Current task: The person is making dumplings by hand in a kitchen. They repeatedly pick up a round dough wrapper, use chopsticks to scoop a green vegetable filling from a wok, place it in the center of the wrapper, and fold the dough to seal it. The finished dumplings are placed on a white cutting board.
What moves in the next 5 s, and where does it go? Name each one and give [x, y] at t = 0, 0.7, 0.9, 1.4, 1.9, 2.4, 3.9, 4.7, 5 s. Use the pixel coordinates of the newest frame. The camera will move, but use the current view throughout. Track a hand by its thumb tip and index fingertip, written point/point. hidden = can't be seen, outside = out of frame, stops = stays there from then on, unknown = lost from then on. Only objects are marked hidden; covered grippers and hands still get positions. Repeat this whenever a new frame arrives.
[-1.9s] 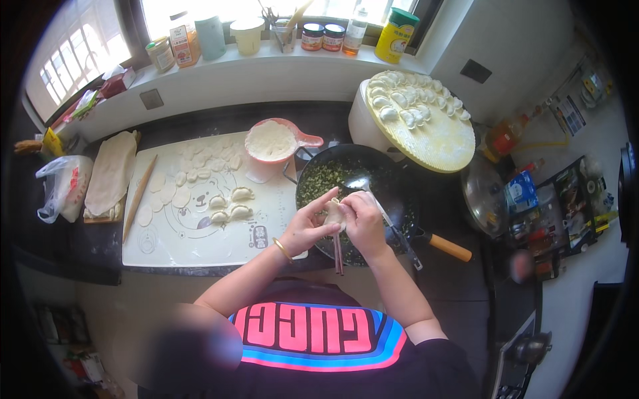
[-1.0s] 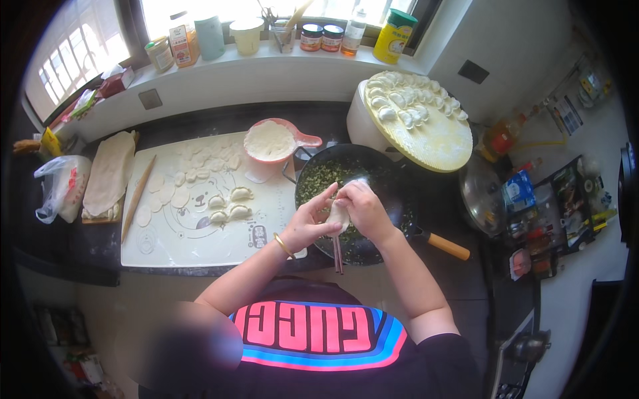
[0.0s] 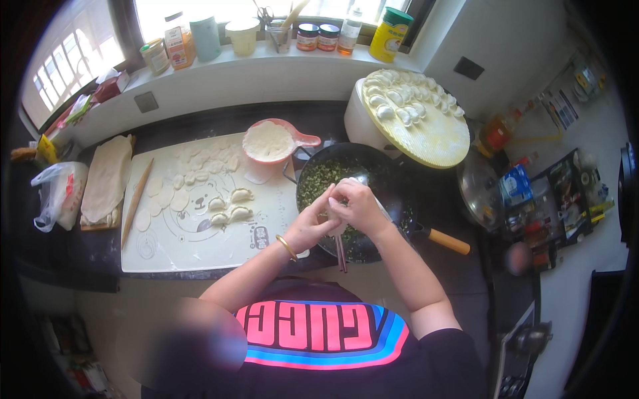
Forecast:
pleated dumpling: [335, 219] [326, 214] [328, 215] [331, 214] [336, 214] [336, 214] [296, 245] [221, 242] [223, 240]
left hand: [340, 220]/[333, 185] [335, 220]/[334, 196] [337, 220]/[337, 198] [334, 219]/[335, 196] [334, 219]/[334, 194] [337, 221]/[338, 197] [274, 219]/[305, 227] [222, 255]/[224, 232] [229, 252]/[231, 235]
right hand: [332, 199]/[335, 198] [335, 209]/[338, 208] [333, 208]/[336, 206] [339, 208]/[340, 207] [342, 209]/[343, 208] [341, 210]/[342, 209] [312, 232]/[306, 226] [243, 248]/[243, 235] [242, 250]/[241, 235]

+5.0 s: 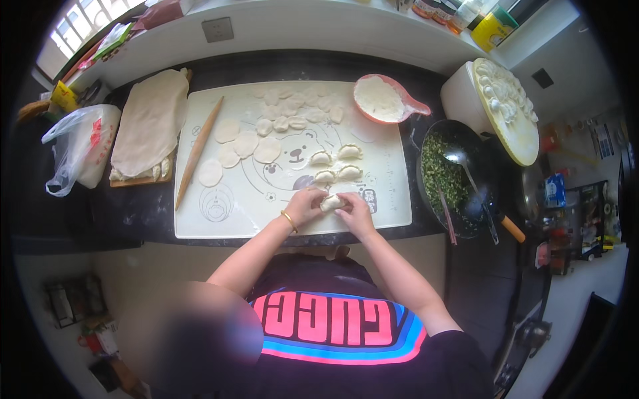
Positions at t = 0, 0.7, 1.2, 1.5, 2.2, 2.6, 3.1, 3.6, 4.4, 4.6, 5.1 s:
pleated dumpling: [330, 202] [334, 203] [358, 189] stops
dough wrapper / dumpling: [267, 150] [267, 150] [267, 150] [267, 150] [267, 150] [265, 153] [320, 167] [365, 165] [472, 185] [474, 191] [463, 183]
left hand: [322, 213]/[327, 194] [325, 218]/[338, 198] [353, 197]/[364, 190] [338, 176]/[349, 163] [302, 153]/[301, 142] [272, 159]/[270, 147] [311, 154]/[312, 152] [352, 149]/[357, 149] [459, 174]/[455, 175] [460, 180]/[455, 181] [451, 172]/[448, 175]
right hand: [337, 212]/[338, 195] [346, 217]/[353, 196] [372, 207]/[375, 192] [372, 206]/[375, 193] [370, 205]/[374, 194] [369, 204]/[373, 194] [334, 163]/[332, 155] [372, 159]/[369, 156] [459, 171]/[455, 169] [462, 171]/[459, 166] [452, 176]/[450, 175]

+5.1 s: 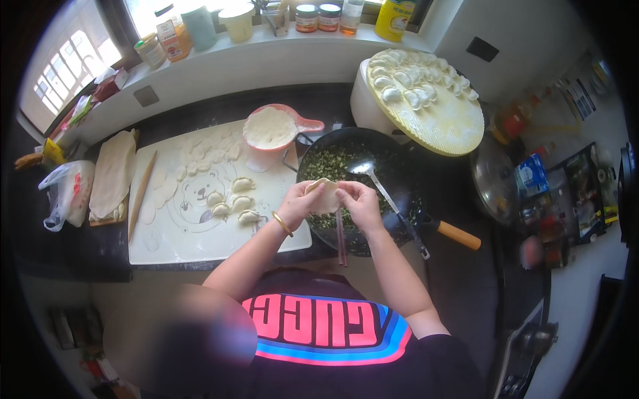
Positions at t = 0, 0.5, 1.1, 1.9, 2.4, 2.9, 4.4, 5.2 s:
dough wrapper / dumpling: [323, 196] [304, 189] [292, 192] [292, 197] [281, 189] [320, 187] [314, 191] [321, 196]
pair of brown chopsticks: [340, 238] [341, 238] [371, 185] [373, 207] [374, 213] [360, 211] [382, 207] [379, 209]
left hand: [325, 186]/[330, 189] [296, 175]/[312, 175] [280, 179]/[297, 174] [279, 184]/[297, 179] [259, 173]/[286, 172] [298, 166]/[328, 169] [291, 164]/[323, 175] [299, 164]/[332, 179]
right hand: [339, 189]/[338, 188] [348, 228]/[341, 223] [366, 181]/[365, 178] [373, 197]/[371, 199] [382, 202]/[376, 206] [376, 221]/[377, 216] [402, 206]/[396, 204] [407, 203]/[398, 205]

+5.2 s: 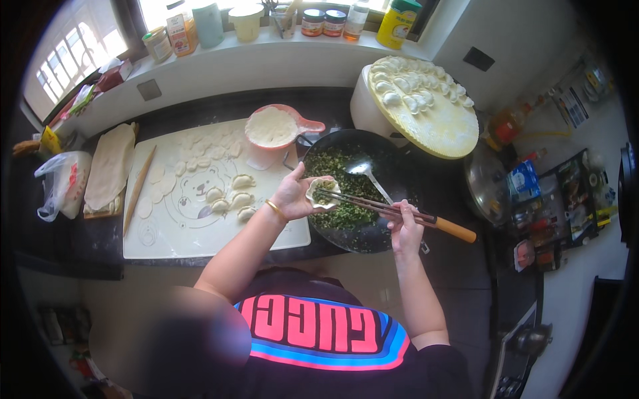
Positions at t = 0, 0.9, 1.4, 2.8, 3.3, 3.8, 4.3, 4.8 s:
dough wrapper / dumpling: [323, 193] [318, 195] [313, 199] [328, 193] [326, 194] [333, 193] stops
pair of brown chopsticks: [379, 206] [376, 197] [374, 201] [348, 238] stops
left hand: [302, 161]/[334, 177] [298, 161]/[330, 178] [299, 168]/[326, 184] [331, 200]/[335, 185] [337, 203]/[339, 185] [333, 199]/[336, 185] [336, 202]/[339, 187] [339, 203]/[343, 187]
right hand: [406, 202]/[398, 204] [405, 189]/[396, 194] [402, 189]/[393, 194] [338, 194]/[342, 190] [341, 197]/[343, 193] [348, 203]/[350, 196] [354, 200]/[356, 194] [355, 195]/[357, 191]

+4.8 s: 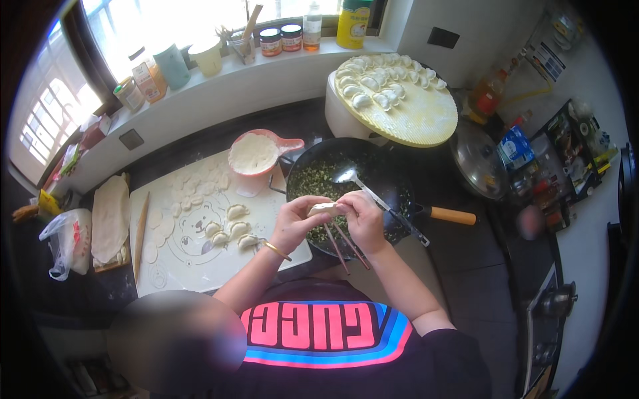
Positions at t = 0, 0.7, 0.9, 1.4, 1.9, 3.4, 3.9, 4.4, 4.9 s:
dough wrapper / dumpling: [323, 208] [321, 207] [321, 206] [322, 201] [323, 200] [327, 207] [326, 209] [326, 215] [328, 224]
left hand: [327, 217]/[328, 201] [330, 214]/[329, 197] [332, 217]/[328, 192] [334, 212]/[326, 184] [334, 210]/[328, 185] [333, 216]/[322, 174] [332, 215]/[319, 176] [326, 215]/[319, 182] [327, 220]/[327, 195]
right hand: [341, 205]/[342, 202] [338, 205]/[339, 201] [337, 203]/[335, 198] [337, 199]/[336, 195] [332, 198]/[332, 194] [329, 191]/[328, 188] [324, 194]/[325, 193] [329, 200]/[331, 198] [327, 207]/[332, 206]

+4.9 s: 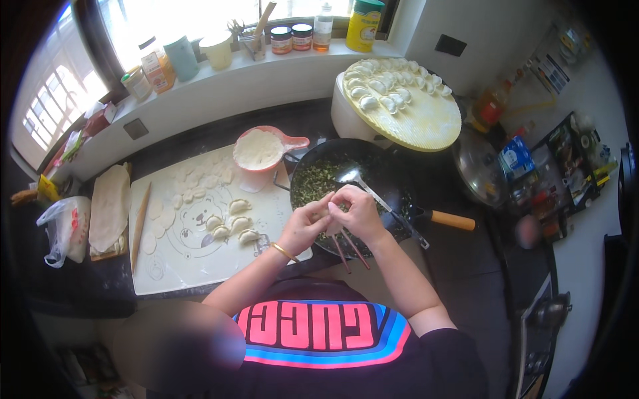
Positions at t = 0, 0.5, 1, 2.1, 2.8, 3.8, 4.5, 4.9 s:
dough wrapper / dumpling: [332, 221] [330, 215] [333, 215] [345, 225] [303, 236] [201, 239] [235, 207] [231, 209]
left hand: [330, 218]/[331, 193] [333, 217]/[334, 196] [331, 217]/[332, 196] [346, 230]/[342, 210] [306, 245]/[306, 223] [200, 242]/[202, 230] [231, 213]/[235, 204] [179, 216]/[172, 206]
right hand: [332, 205]/[336, 204] [334, 205]/[336, 204] [337, 208]/[339, 206] [350, 219]/[352, 218] [307, 231]/[309, 230] [281, 239]/[286, 225] [283, 241]/[287, 226] [284, 243]/[288, 228]

